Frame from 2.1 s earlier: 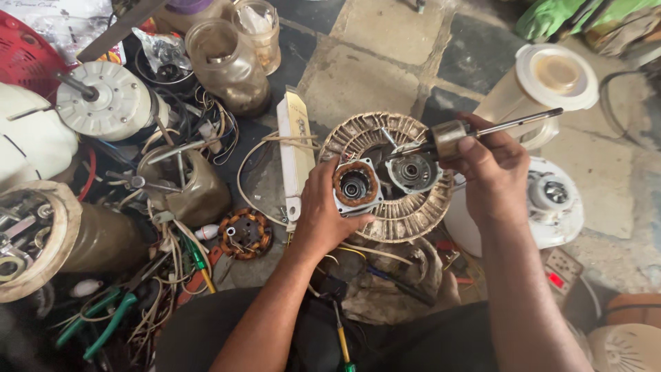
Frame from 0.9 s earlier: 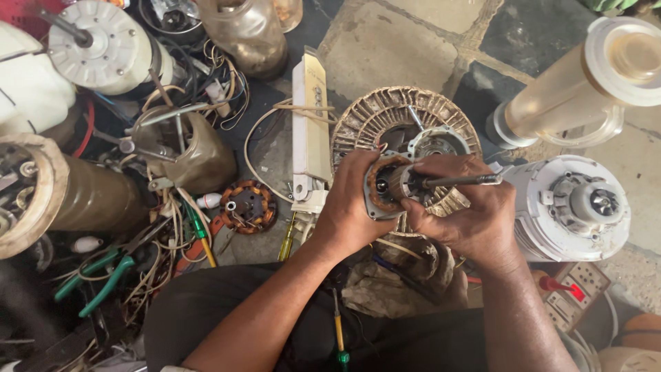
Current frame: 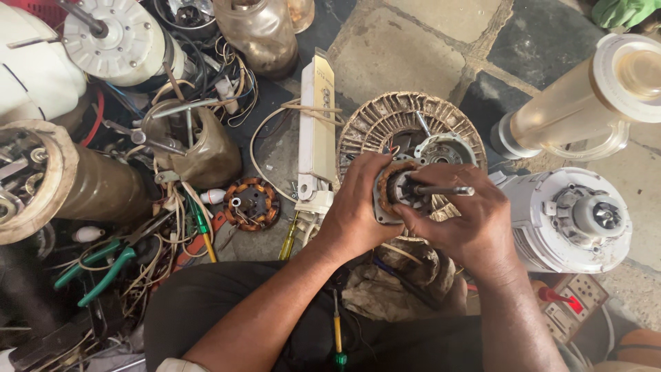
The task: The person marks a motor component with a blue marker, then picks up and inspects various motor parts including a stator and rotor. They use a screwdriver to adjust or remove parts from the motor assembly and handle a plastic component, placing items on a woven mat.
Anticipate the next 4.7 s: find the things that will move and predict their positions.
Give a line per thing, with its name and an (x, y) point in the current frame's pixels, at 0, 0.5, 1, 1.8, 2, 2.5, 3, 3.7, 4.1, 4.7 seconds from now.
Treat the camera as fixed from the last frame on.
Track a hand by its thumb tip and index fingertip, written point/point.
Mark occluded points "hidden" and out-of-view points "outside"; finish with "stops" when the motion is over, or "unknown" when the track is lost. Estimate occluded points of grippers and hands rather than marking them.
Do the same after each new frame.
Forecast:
motor stator with copper windings in metal housing: (396, 190) (393, 190) (402, 194) (406, 196) (407, 195) (407, 193) (407, 192) (410, 194) (408, 195) (409, 199)
left hand: (405, 222)/(385, 157) (405, 221)/(383, 153) (409, 227)/(388, 156) (412, 227)/(392, 161) (412, 226)/(391, 159) (412, 225)/(391, 159) (414, 224)/(391, 157) (414, 227)/(393, 160) (416, 233)/(390, 159) (414, 235)/(394, 162)
right hand: (400, 208)/(418, 179) (400, 207)/(409, 175) (431, 196)/(430, 175) (432, 194)/(444, 181) (434, 194)/(440, 178) (461, 192)/(449, 162) (437, 191)/(449, 180) (449, 180)/(455, 169) (480, 170)/(471, 150) (434, 184)/(438, 170)

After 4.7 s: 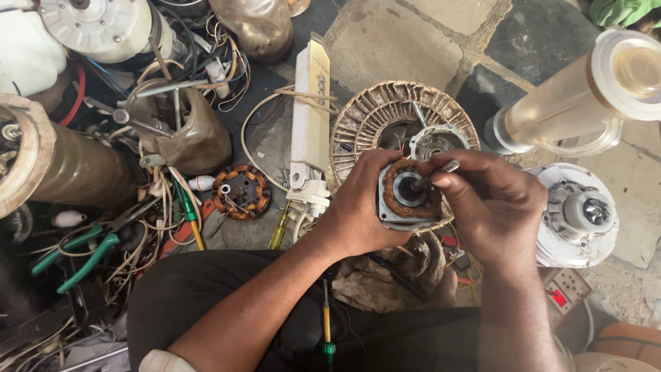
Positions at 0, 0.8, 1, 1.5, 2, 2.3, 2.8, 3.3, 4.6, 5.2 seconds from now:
motor stator with copper windings in metal housing: (409, 192) (409, 194) (410, 193) (410, 192) (410, 191) (409, 191) (409, 189) (404, 185) (391, 205) (412, 249)
rotor with long steel shaft: (419, 184) (420, 187) (421, 185) (419, 186) (419, 186) (418, 186) (417, 184) (413, 180) (404, 197) (436, 237)
left hand: (412, 228)/(396, 153) (410, 228)/(398, 155) (411, 224)/(398, 153) (412, 228)/(398, 154) (411, 226)/(399, 153) (412, 227)/(399, 153) (410, 220)/(395, 151) (410, 215)/(390, 147) (398, 236)/(369, 168) (422, 281)/(402, 210)
right hand: (438, 177)/(443, 163) (436, 184)/(444, 164) (443, 182)/(440, 163) (442, 181)/(440, 164) (443, 181)/(443, 161) (445, 179)/(443, 162) (429, 184)/(457, 174) (435, 178)/(452, 169) (436, 190)/(463, 171) (442, 266)/(440, 213)

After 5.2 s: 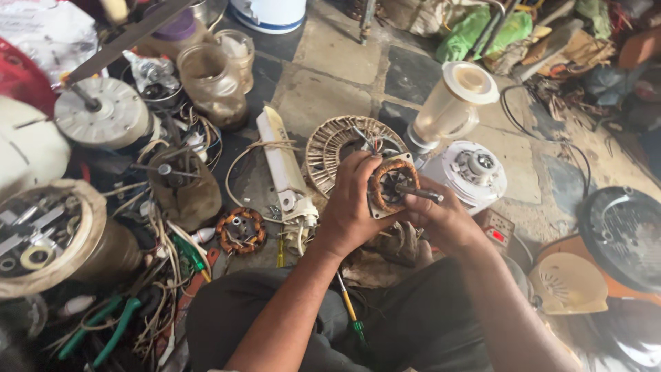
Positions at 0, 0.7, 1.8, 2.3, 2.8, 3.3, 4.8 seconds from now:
motor stator with copper windings in metal housing: (393, 186) (355, 183) (321, 171) (365, 194) (288, 160) (284, 161) (308, 165)
rotor with long steel shaft: (403, 188) (329, 183) (287, 165) (362, 188) (248, 161) (241, 163) (271, 164)
left hand: (407, 213)/(378, 156) (327, 163)/(347, 155) (293, 156)/(323, 162) (347, 173)/(354, 177) (240, 139)/(278, 145) (234, 143)/(276, 144) (265, 144)/(296, 146)
right hand: (414, 199)/(399, 176) (376, 219)/(389, 182) (403, 228)/(400, 210) (410, 218)/(390, 215) (338, 247)/(333, 238) (331, 232)/(332, 232) (421, 218)/(415, 186)

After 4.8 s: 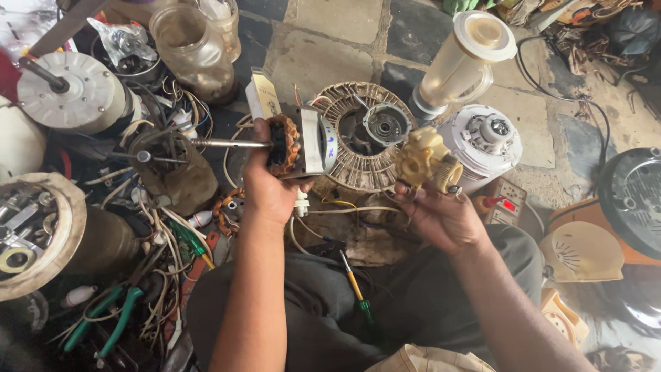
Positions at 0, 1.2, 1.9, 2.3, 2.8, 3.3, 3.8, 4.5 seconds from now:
motor stator with copper windings in metal housing: (302, 145) (336, 160) (331, 159) (329, 165) (322, 166) (318, 167) (316, 167) (312, 183)
rotor with long steel shaft: (260, 145) (291, 152) (285, 153) (286, 156) (280, 157) (278, 156) (274, 156) (270, 169)
cream plastic gearbox: (428, 161) (407, 180) (405, 178) (384, 181) (377, 183) (379, 182) (386, 184) (379, 196)
left hand: (251, 122)/(287, 124) (296, 137)/(331, 137) (297, 142)/(330, 135) (300, 151)/(329, 134) (293, 146)/(329, 132) (293, 143)/(329, 133) (287, 144)/(323, 135) (282, 154)/(321, 146)
right hand: (426, 197)/(420, 161) (411, 202)/(427, 142) (411, 203)/(429, 138) (385, 213)/(406, 142) (384, 207)/(398, 148) (384, 214)/(400, 146) (392, 218)/(405, 150) (413, 180)/(385, 176)

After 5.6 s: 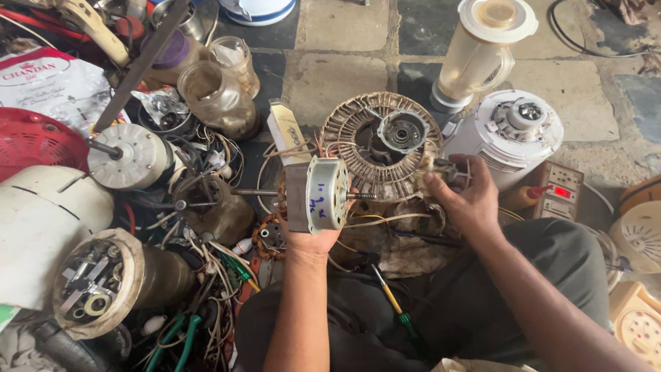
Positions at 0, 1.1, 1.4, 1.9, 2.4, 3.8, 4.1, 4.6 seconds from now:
motor stator with copper windings in metal housing: (314, 194) (325, 192) (333, 184) (345, 182) (369, 184) (312, 171) (326, 174) (322, 174)
rotor with long steel shaft: (271, 192) (284, 191) (292, 190) (303, 187) (334, 171) (262, 160) (294, 164) (285, 164)
cream plastic gearbox: (438, 174) (422, 182) (411, 184) hidden hidden (406, 181) (405, 180) (397, 182)
left hand: (284, 189)/(316, 163) (295, 180)/(318, 165) (291, 172)/(315, 159) (300, 168)/(323, 160) (336, 177)/(328, 158) (322, 179)/(282, 141) (360, 186)/(297, 151) (353, 183)/(294, 171)
right hand: (429, 178)/(450, 161) (402, 182)/(433, 171) (395, 193)/(428, 166) (397, 199)/(390, 169) (403, 185)/(370, 166) (388, 197)/(417, 156) (391, 199)/(423, 155) (391, 180)/(403, 149)

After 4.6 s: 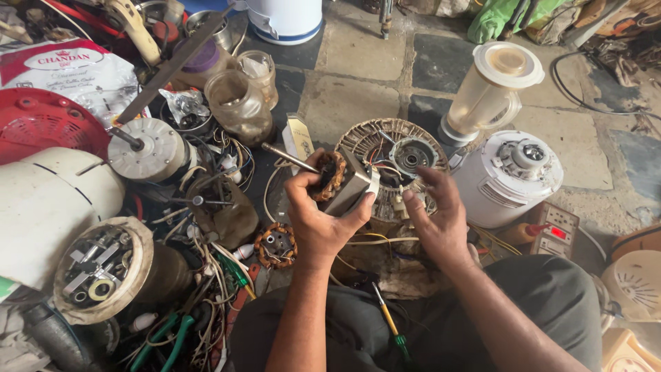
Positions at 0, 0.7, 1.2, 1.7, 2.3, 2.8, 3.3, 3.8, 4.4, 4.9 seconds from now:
motor stator with copper windings in metal housing: (344, 182) (317, 180) (315, 178) (325, 177) (327, 177) (330, 187) (330, 189) (332, 187) (335, 183) (337, 182)
rotor with long steel shaft: (310, 168) (337, 186) (321, 183) (307, 175) (289, 165) (287, 169) (284, 169) (287, 170) (290, 173) (282, 164)
cream plastic gearbox: (409, 200) (411, 199) (426, 201) (343, 197) (340, 196) (355, 204) (362, 205) (364, 203) (360, 196) (377, 197)
left hand: (371, 194)/(318, 176) (291, 178)/(293, 172) (274, 180)/(300, 156) (289, 180)/(308, 161) (296, 183)/(303, 167) (313, 188)/(310, 177) (317, 192)/(310, 175) (320, 190)/(314, 174) (318, 182)/(315, 176) (351, 183)/(313, 162)
right hand: (404, 197)/(417, 170) (402, 216)/(433, 182) (411, 220)/(441, 182) (333, 232)/(371, 163) (327, 226)/(358, 170) (343, 234)/(360, 176) (348, 238)/(371, 185) (350, 237)/(372, 180) (348, 228)/(365, 175) (387, 216)/(384, 177)

